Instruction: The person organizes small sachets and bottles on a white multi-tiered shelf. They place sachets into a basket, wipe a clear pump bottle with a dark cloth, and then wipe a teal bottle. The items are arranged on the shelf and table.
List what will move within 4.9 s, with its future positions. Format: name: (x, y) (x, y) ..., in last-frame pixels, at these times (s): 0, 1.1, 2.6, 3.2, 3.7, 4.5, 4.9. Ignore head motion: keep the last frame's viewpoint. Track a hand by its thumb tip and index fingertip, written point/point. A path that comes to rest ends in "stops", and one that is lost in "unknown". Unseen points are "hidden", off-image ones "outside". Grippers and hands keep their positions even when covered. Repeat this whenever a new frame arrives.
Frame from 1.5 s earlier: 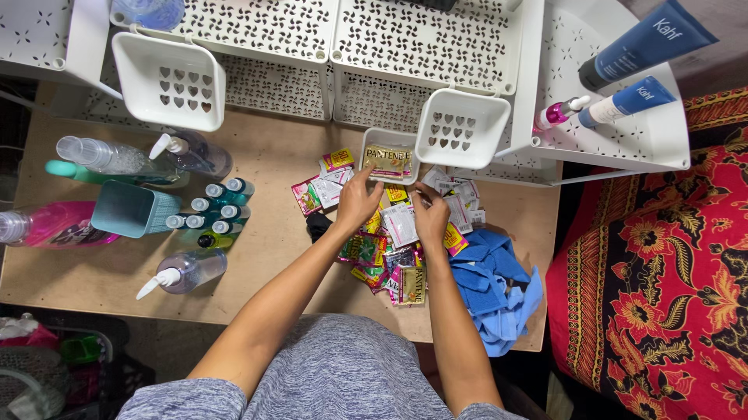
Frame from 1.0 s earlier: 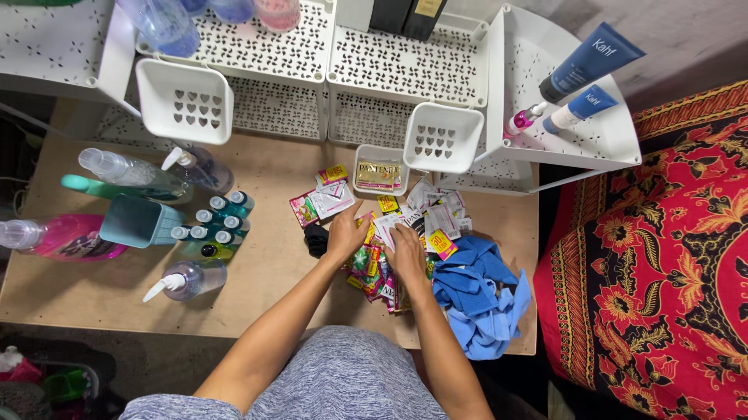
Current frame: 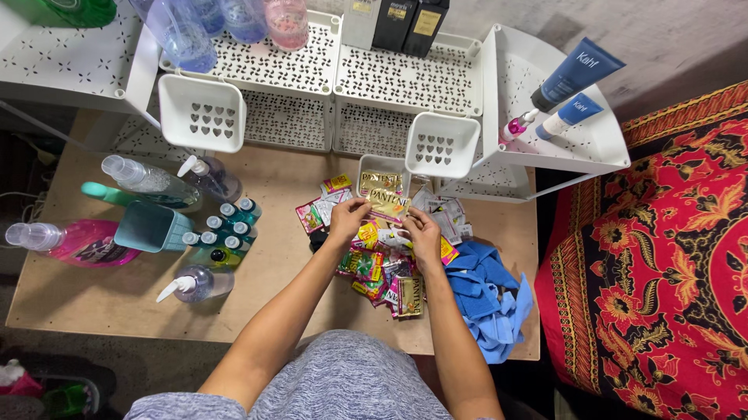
gold Pantene sachet: (387, 203) (383, 187) stops
pink, white and yellow Pantene sachet: hidden hidden (358, 223) (356, 221) (322, 193) (192, 148) (198, 134)
left hand: (370, 204)/(371, 202) (381, 207)/(371, 189) (350, 219)/(347, 218) (343, 218)/(343, 215) (287, 197)/(275, 174) (96, 160)/(88, 142) (105, 129)/(101, 102)
right hand: (405, 218)/(407, 206) (405, 214)/(408, 203) (372, 234)/(373, 219) (365, 243)/(370, 234) (345, 202)/(343, 191) (174, 121)/(166, 109) (146, 118)/(128, 92)

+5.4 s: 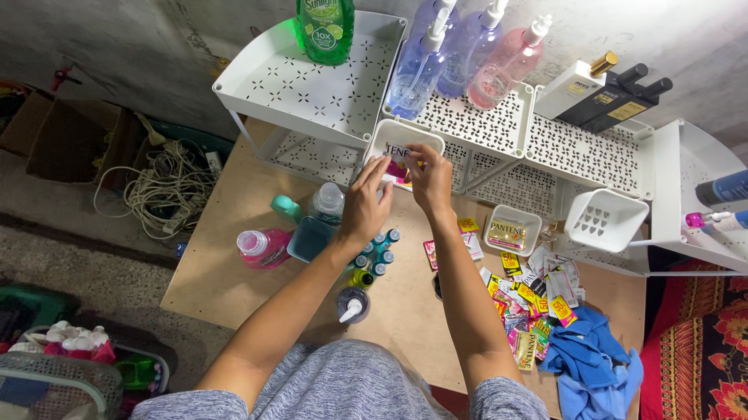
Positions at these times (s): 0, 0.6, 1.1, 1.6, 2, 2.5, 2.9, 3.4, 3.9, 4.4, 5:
clear lavender pump bottle: hidden hidden (375, 209) (388, 220) (418, 234) (422, 248) (425, 248) (437, 241) (447, 236) (452, 232) (453, 231)
small black cloth: (437, 285) (437, 285) (437, 285) (437, 285) (437, 285) (438, 291) (456, 276) (449, 240) (505, 232) (507, 233) (485, 237)
left hand: (390, 183)/(387, 156) (387, 197)/(384, 169) (374, 214)/(370, 186) (391, 242)/(379, 198) (434, 256)/(422, 219) (448, 261)/(433, 241) (426, 251)/(417, 237) (430, 259)/(434, 241) (429, 252)/(437, 236) (438, 252)/(444, 231) (442, 250)/(449, 232)
right hand: (409, 157)/(408, 146) (401, 169)/(404, 152) (367, 220)/(390, 190) (373, 239)/(405, 212) (411, 267)/(446, 231) (454, 285)/(463, 265) (472, 287)/(477, 275) (463, 279)/(470, 264) (528, 272)/(542, 252) (532, 261)/(540, 237) (501, 273)/(510, 252)

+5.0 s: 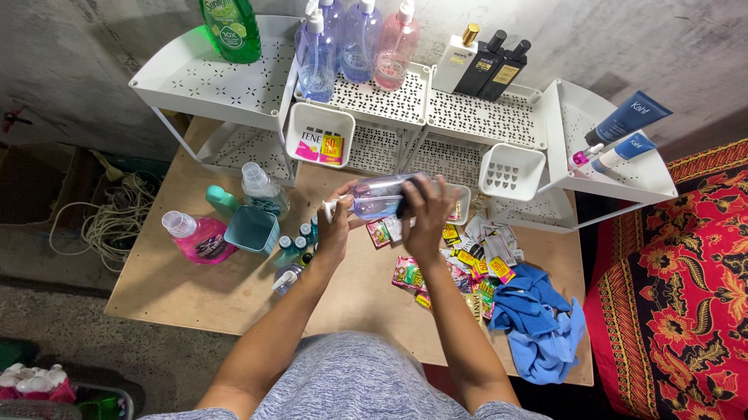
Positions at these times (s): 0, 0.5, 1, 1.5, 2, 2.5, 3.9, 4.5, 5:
small black cloth: (409, 196) (397, 193) (445, 181) (404, 199) (411, 187) (446, 178) (431, 186) (388, 196) (447, 175)
right hand: (405, 209)/(404, 185) (398, 206)/(399, 180) (449, 184)/(451, 165) (405, 204)/(405, 183) (409, 192)/(412, 171) (454, 175)/(452, 162) (435, 186)/(435, 169) (386, 212)/(382, 189) (455, 186)/(456, 163)

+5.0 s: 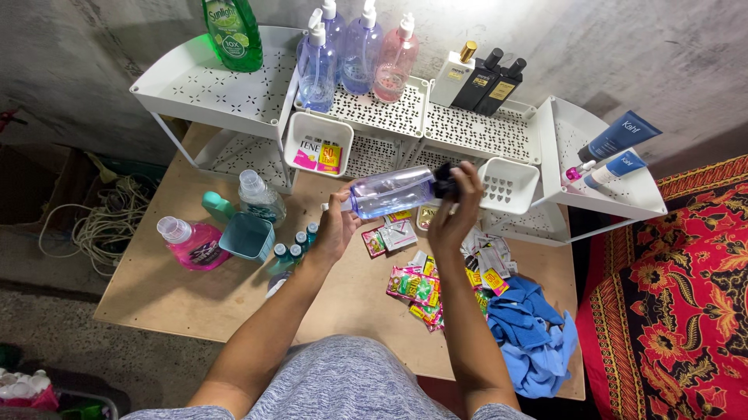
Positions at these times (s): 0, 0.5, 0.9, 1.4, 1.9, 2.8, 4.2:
small black cloth: (444, 182) (432, 186) (395, 195) (440, 185) (392, 203) (423, 185) (401, 198)
right hand: (452, 192)/(453, 170) (439, 189)/(435, 170) (406, 209)/(396, 184) (447, 187)/(446, 169) (391, 216)/(388, 193) (427, 198)/(429, 174) (402, 208)/(399, 186)

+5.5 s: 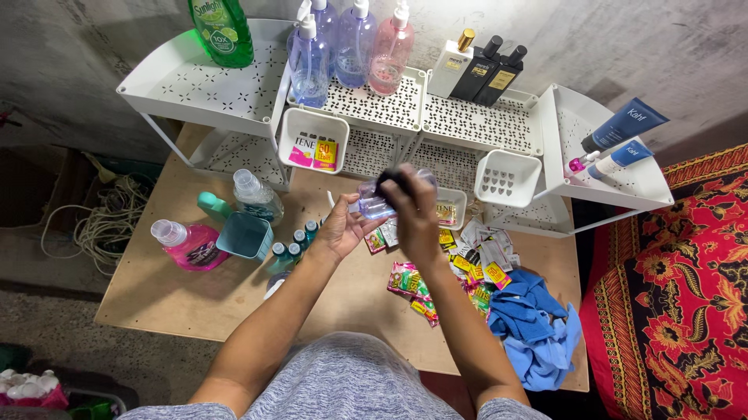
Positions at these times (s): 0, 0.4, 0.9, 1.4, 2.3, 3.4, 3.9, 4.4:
small black cloth: (393, 184) (437, 182) (376, 199) (429, 174) (365, 202) (439, 179) (389, 200) (447, 176)
left hand: (355, 195)/(368, 192) (354, 195)/(371, 192) (356, 192)/(373, 182) (351, 193)/(369, 191) (353, 188)/(370, 186) (355, 196)/(374, 186) (371, 200)/(386, 184) (364, 196)/(379, 180)
right hand: (393, 197)/(387, 182) (443, 189)/(439, 172) (383, 218)/(377, 194) (435, 183)/(438, 166) (376, 222)/(367, 195) (447, 180)/(447, 169) (393, 210)/(390, 192) (437, 181)/(440, 173)

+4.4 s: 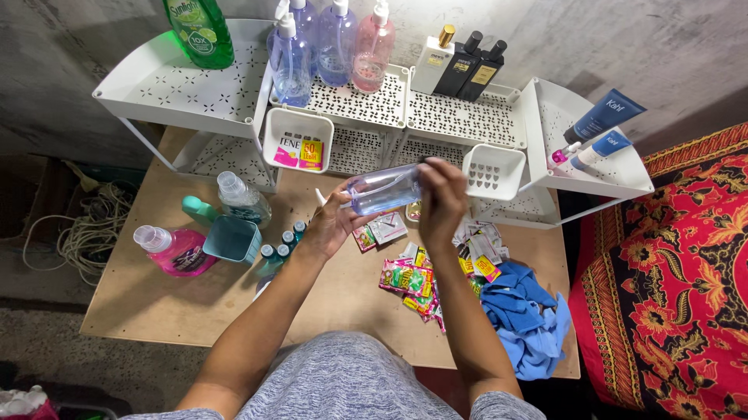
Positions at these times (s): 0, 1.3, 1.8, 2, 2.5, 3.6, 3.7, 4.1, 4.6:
small black cloth: (429, 173) (430, 183) (383, 197) (420, 182) (378, 194) (432, 179) (395, 185) (426, 179) (382, 198)
left hand: (348, 195)/(363, 179) (338, 202)/(352, 184) (338, 201)/(350, 180) (336, 203)/(347, 180) (342, 202)/(361, 182) (335, 197)/(351, 187) (338, 196)/(354, 188) (338, 201)/(351, 183) (339, 197)/(356, 178)
right hand: (420, 178)/(421, 170) (434, 185)/(434, 167) (387, 215)/(376, 193) (423, 188)/(419, 171) (380, 217)/(375, 200) (434, 177)/(439, 155) (392, 199)/(395, 176) (432, 181)/(426, 165) (379, 215)/(376, 190)

